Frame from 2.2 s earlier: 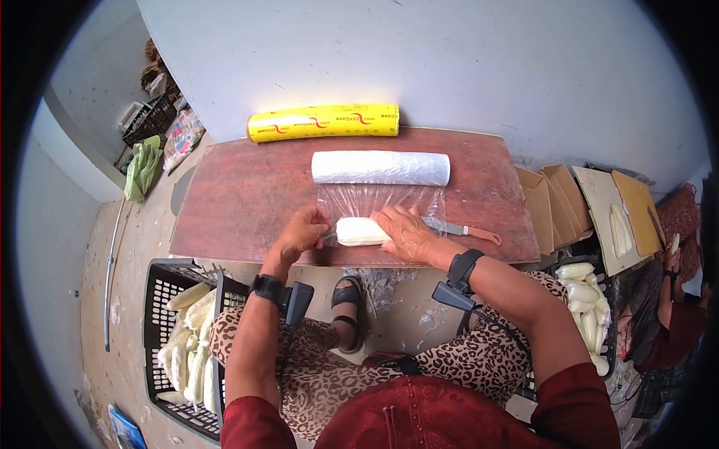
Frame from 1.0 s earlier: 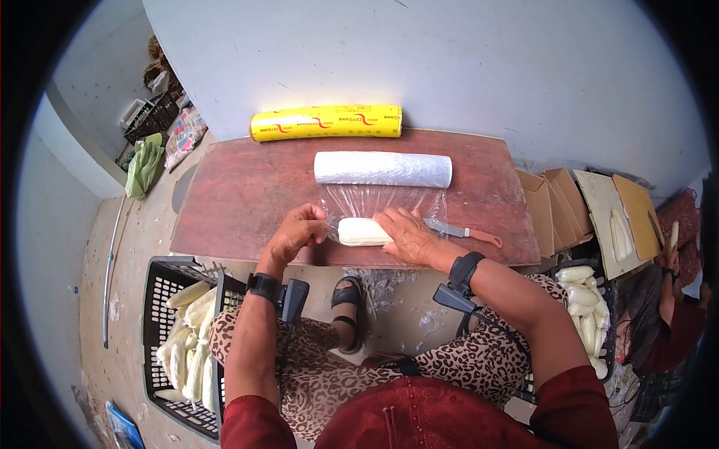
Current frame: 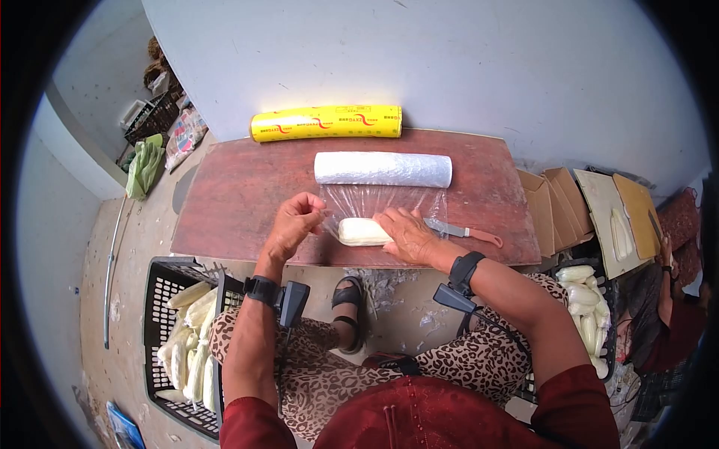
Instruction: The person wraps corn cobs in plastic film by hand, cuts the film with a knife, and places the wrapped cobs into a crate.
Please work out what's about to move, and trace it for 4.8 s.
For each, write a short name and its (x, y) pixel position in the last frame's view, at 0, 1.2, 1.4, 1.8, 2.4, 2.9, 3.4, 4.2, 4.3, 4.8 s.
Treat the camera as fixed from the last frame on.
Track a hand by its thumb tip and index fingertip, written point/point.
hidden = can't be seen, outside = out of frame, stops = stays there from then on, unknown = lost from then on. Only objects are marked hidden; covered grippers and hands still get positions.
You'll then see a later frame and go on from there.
left hand: (322, 212)/(321, 208) (320, 228)/(310, 237) (309, 228)/(300, 234) (380, 243)/(376, 214) (368, 252)/(355, 222) (359, 255)/(347, 225) (354, 255)/(348, 222) (360, 242)/(354, 213) (359, 244)/(353, 214) (323, 245)/(315, 223)

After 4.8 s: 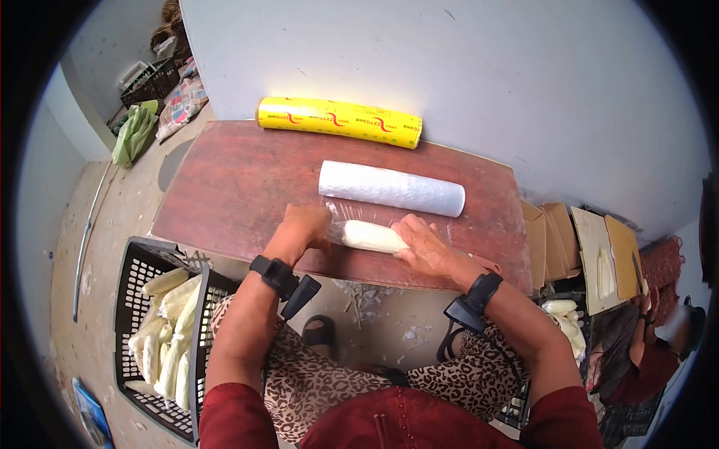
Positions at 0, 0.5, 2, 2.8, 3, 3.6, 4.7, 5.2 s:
husked white corn cob: (380, 238) (391, 239) (395, 248) (396, 245) (394, 243) (388, 243) (392, 227) (391, 244)
knife with pink handle: (481, 262) (481, 262) (481, 262) (481, 262) (481, 262) (469, 257) (461, 213) (411, 212)
left hand: (326, 254)/(318, 228) (374, 256)/(375, 225) (378, 260)/(382, 233) (374, 258)/(382, 227) (370, 257)/(382, 225) (349, 258)/(358, 223) (371, 245)/(376, 216) (370, 263)/(375, 235)
right hand: (400, 255)/(394, 231) (403, 257)/(396, 229) (411, 214)/(401, 193) (415, 208)/(409, 183) (433, 215)/(429, 191) (477, 265)/(483, 255) (476, 225)/(482, 218) (428, 220)/(431, 212)

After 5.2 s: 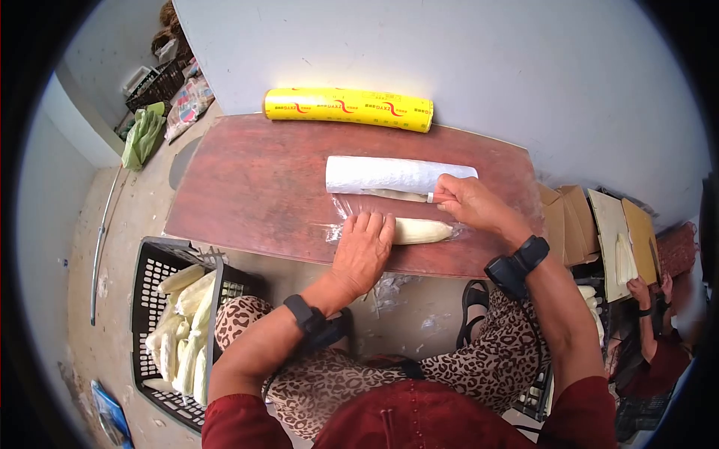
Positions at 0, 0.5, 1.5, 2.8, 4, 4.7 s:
husked white corn cob: (407, 231) (401, 232) (394, 231) (418, 224) (415, 251) (410, 284)
knife with pink handle: (426, 198) (400, 195) (415, 196) (539, 235) (568, 234) (568, 234)
left hand: (386, 252)/(389, 222) (376, 253)/(382, 217) (368, 261)/(381, 215) (400, 251)/(407, 210) (401, 267)/(402, 236) (394, 302)/(401, 272)
right hand: (444, 205)/(446, 197) (406, 210)/(406, 204) (399, 210)/(398, 211) (530, 242)/(529, 240) (424, 191)/(429, 170) (421, 190)/(428, 166)

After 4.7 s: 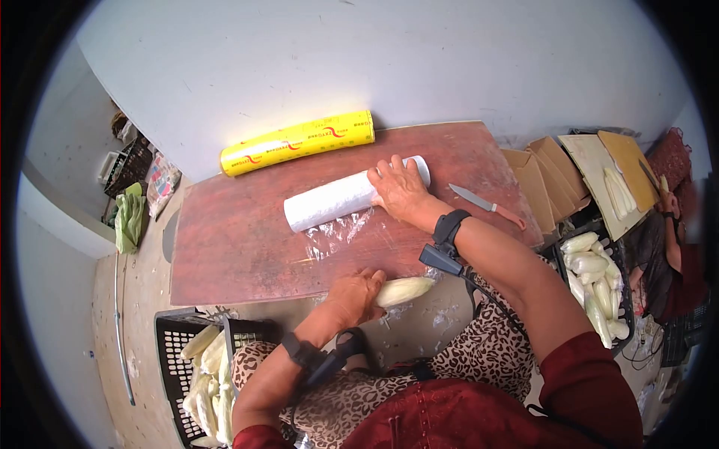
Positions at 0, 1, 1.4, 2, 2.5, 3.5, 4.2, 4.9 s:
husked white corn cob: (391, 293) (370, 274) (368, 275) (377, 278) (355, 268) (367, 277) (377, 266) (367, 267)
left hand: (381, 314)/(379, 284) (355, 303)/(381, 275) (346, 296)/(388, 276) (376, 304)/(389, 277) (355, 293)/(371, 267) (368, 300)/(377, 272) (388, 295)/(380, 265) (373, 292)/(370, 260)
right hand: (377, 201)/(376, 177) (435, 155)/(402, 171) (408, 196)/(386, 190) (407, 181)/(408, 176) (424, 162)/(416, 160) (440, 140)/(437, 143) (396, 197)/(397, 205) (427, 150)/(423, 167)

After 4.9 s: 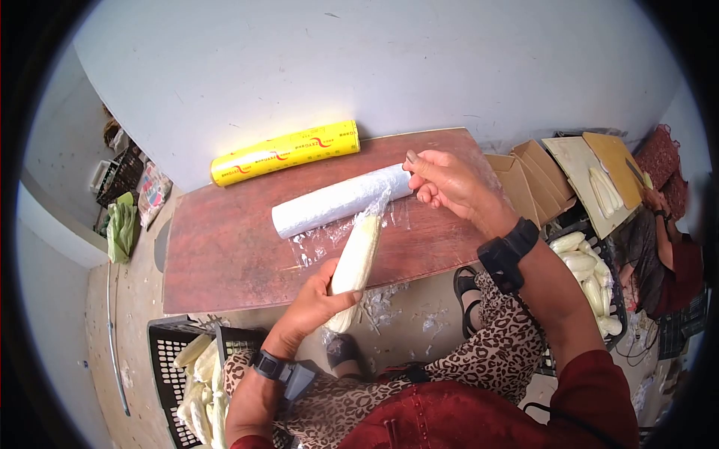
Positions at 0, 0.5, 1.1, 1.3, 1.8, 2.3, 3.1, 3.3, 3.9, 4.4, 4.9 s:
husked white corn cob: (354, 271) (361, 256) (362, 279) (358, 278) (362, 283) (356, 284) (352, 290) stops
left hand: (360, 294)/(357, 263) (359, 292)/(347, 253) (377, 294)/(367, 270) (370, 288)/(365, 269) (357, 279)/(368, 261) (367, 289)/(367, 270) (365, 291)/(366, 267) (360, 282)/(368, 262) (372, 297)/(373, 269) (364, 285)/(374, 262) (373, 291)/(370, 268)
right hand: (408, 156)/(405, 173) (387, 208)/(390, 210) (382, 216)/(380, 213) (382, 215)/(379, 214) (381, 216)/(374, 213) (378, 224)/(371, 220) (385, 223)/(384, 220) (388, 222)/(384, 220) (382, 226)/(377, 225) stops

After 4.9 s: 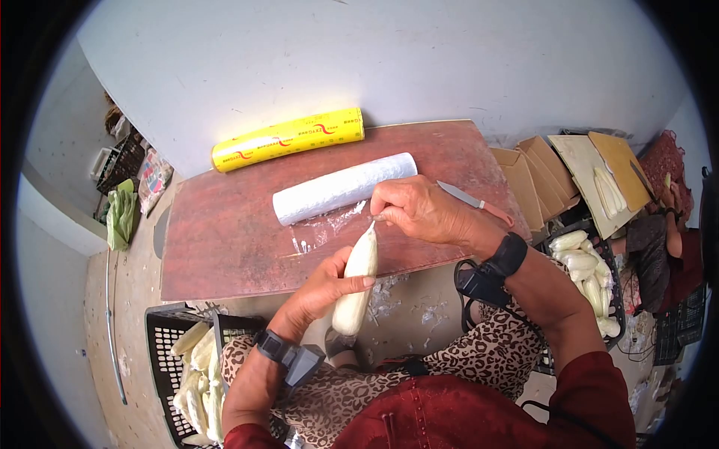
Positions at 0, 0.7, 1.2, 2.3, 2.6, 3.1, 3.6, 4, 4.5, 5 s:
husked white corn cob: (356, 281) (348, 293) (347, 291) (351, 290) (350, 288) (347, 300) (351, 295) (350, 291) (358, 278) (360, 280)
left hand: (375, 281)/(372, 258) (361, 284)/(371, 238) (365, 285)/(367, 230) (369, 284)/(369, 232) (366, 282)/(367, 228) (366, 294)/(370, 247) (368, 287)/(372, 241) (379, 291)/(372, 247) (374, 286)/(371, 257) (374, 285)/(371, 251)
right hand: (383, 213)/(381, 210) (388, 208)/(389, 207) (383, 213)/(380, 206) (377, 212)/(380, 211) (378, 205)/(380, 200) (391, 179)/(395, 184) (372, 219)/(390, 234) (376, 218)/(384, 227) (366, 218)/(374, 223) (374, 211)/(382, 214)

